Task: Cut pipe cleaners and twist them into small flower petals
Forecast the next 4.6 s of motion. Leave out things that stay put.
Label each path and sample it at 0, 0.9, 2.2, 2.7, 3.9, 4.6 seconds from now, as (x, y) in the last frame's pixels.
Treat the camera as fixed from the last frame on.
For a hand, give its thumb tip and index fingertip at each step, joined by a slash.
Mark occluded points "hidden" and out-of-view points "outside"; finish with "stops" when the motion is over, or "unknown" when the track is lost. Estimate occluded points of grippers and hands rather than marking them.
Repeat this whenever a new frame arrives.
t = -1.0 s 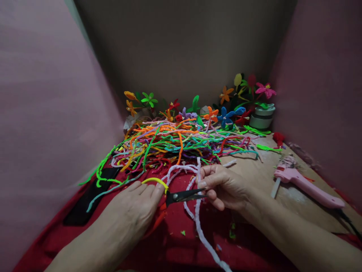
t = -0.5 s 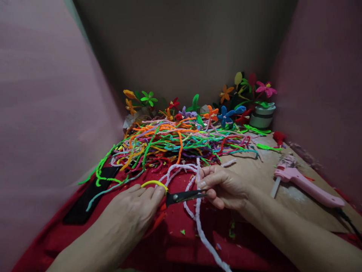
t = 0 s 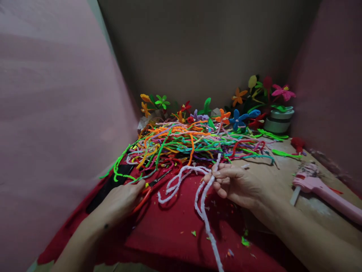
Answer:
scissors with yellow and orange handles: (148, 187) (158, 178) stops
lilac pipe cleaner: (204, 208) (223, 186) (210, 161) (210, 162) (202, 156) (205, 153)
left hand: (145, 191)/(141, 195) (214, 185)/(228, 178) (210, 147)/(217, 151) (204, 145)/(208, 150) (198, 140)/(203, 145) (184, 135)/(185, 139)
right hand: (215, 177)/(216, 176) (222, 156)/(224, 156) (209, 171)/(209, 177) (213, 166)/(205, 172) (205, 169)/(204, 176) (212, 167)/(207, 172)

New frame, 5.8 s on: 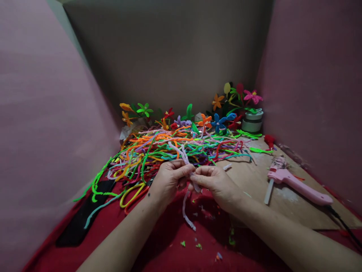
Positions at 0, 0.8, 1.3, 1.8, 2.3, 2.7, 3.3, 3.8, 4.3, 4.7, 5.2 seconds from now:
lilac pipe cleaner: (188, 166) (191, 171) (191, 170) (197, 184) (192, 180) (193, 180) (196, 169) (194, 170) (191, 173) (195, 179) (194, 176)
left hand: (194, 166)/(193, 172) (193, 166)/(191, 174) (191, 173)/(197, 170) (189, 182)/(193, 186) (197, 178)/(191, 186) (193, 181)/(198, 181) (195, 174)/(194, 179) (191, 175)/(193, 175) (185, 170)/(185, 178) (187, 176)/(185, 183) (194, 177)/(193, 183)
right hand: (192, 176)/(197, 186) (193, 177)/(193, 183) (194, 175)/(196, 180) (197, 185)/(204, 190) (204, 185)/(201, 191) (199, 178)/(200, 186) (198, 177)/(198, 186) (197, 175)/(202, 185) (195, 175)/(198, 184) (202, 165)/(197, 157) (193, 184)/(198, 197)

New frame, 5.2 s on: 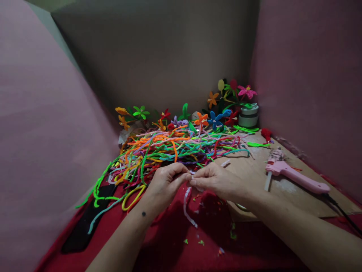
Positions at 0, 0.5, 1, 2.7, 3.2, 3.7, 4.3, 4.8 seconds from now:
scissors with yellow and orange handles: (136, 196) (136, 196) (136, 196) (142, 195) (142, 198) (142, 202) (167, 197) (167, 196)
left hand: (191, 176)/(191, 182) (192, 172)/(193, 174) (187, 166)/(188, 170) (139, 198)/(140, 199) unknown
right hand: (191, 183)/(196, 195) (189, 178)/(191, 191) (188, 177)/(193, 191) (190, 183)/(199, 195) (189, 182)/(199, 195) (195, 184)/(199, 193) stops

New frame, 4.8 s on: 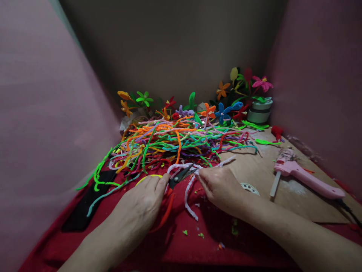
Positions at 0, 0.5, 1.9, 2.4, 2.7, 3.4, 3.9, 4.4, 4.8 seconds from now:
scissors with yellow and orange handles: (169, 187) (170, 185) (170, 185) (170, 186) (169, 186) (169, 186) (143, 182) (144, 172) (140, 180)
left hand: (159, 193)/(170, 178) (153, 194)/(168, 178) (151, 195)/(167, 179) (151, 196)/(167, 178) (150, 197)/(167, 178) (149, 198)/(167, 179) (133, 191)/(142, 177) (146, 175)/(149, 170) (198, 162)/(198, 167)
right hand: (201, 177)/(203, 184) (201, 177)/(204, 186) (203, 179)/(204, 186) (204, 179)/(205, 186) (204, 179)/(204, 186) (201, 178)/(203, 187) (195, 173)/(204, 187) (195, 168)/(195, 180) (194, 170)/(194, 183)

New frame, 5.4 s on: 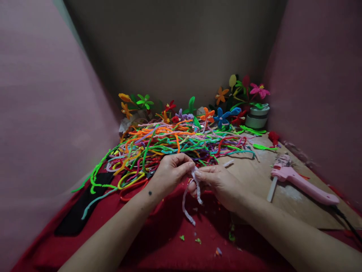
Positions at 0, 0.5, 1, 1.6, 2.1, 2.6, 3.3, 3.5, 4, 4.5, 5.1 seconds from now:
lilac pipe cleaner: (196, 177) (205, 163) (207, 162) (202, 162) (198, 164) (195, 167) (200, 166) (199, 164) (198, 165) (201, 167) (201, 171)
left hand: (197, 165)/(196, 169) (206, 173)/(202, 174) (203, 171)/(205, 176) (200, 180)/(207, 181) (196, 174)/(200, 175) (195, 178)/(197, 182) (194, 173)/(193, 161) (196, 171)/(192, 165) (202, 172)/(194, 176) (198, 177)/(197, 168) (206, 187)/(206, 172)
right hand: (195, 172)/(192, 185) (202, 163)/(198, 164) (204, 160)/(202, 160) (202, 167)/(203, 169) (199, 171)/(198, 174) (194, 169)/(195, 178) (199, 171)/(200, 172) (199, 168)/(198, 168) (199, 171)/(199, 171) (197, 171)/(195, 174) (197, 174)/(199, 176)

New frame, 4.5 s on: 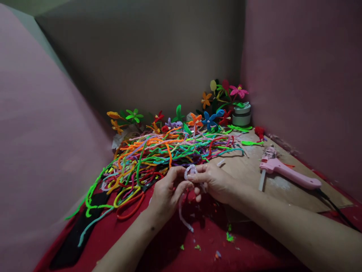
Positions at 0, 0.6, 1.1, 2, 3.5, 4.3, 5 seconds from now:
lilac pipe cleaner: (191, 172) (191, 177) (190, 175) (190, 175) (184, 177) (186, 177) (188, 173)
left hand: (189, 182)/(188, 174) (197, 192)/(197, 177) (192, 194)/(194, 173) (192, 180)/(190, 188) (186, 184)/(181, 187) (184, 185)/(180, 188) (188, 180)/(186, 181)
right hand: (187, 178)/(187, 180) (187, 180)/(189, 182) (188, 177)/(188, 178) (189, 168)/(187, 175) (189, 181)/(187, 187) (191, 186)/(191, 190) (189, 177)/(191, 184)

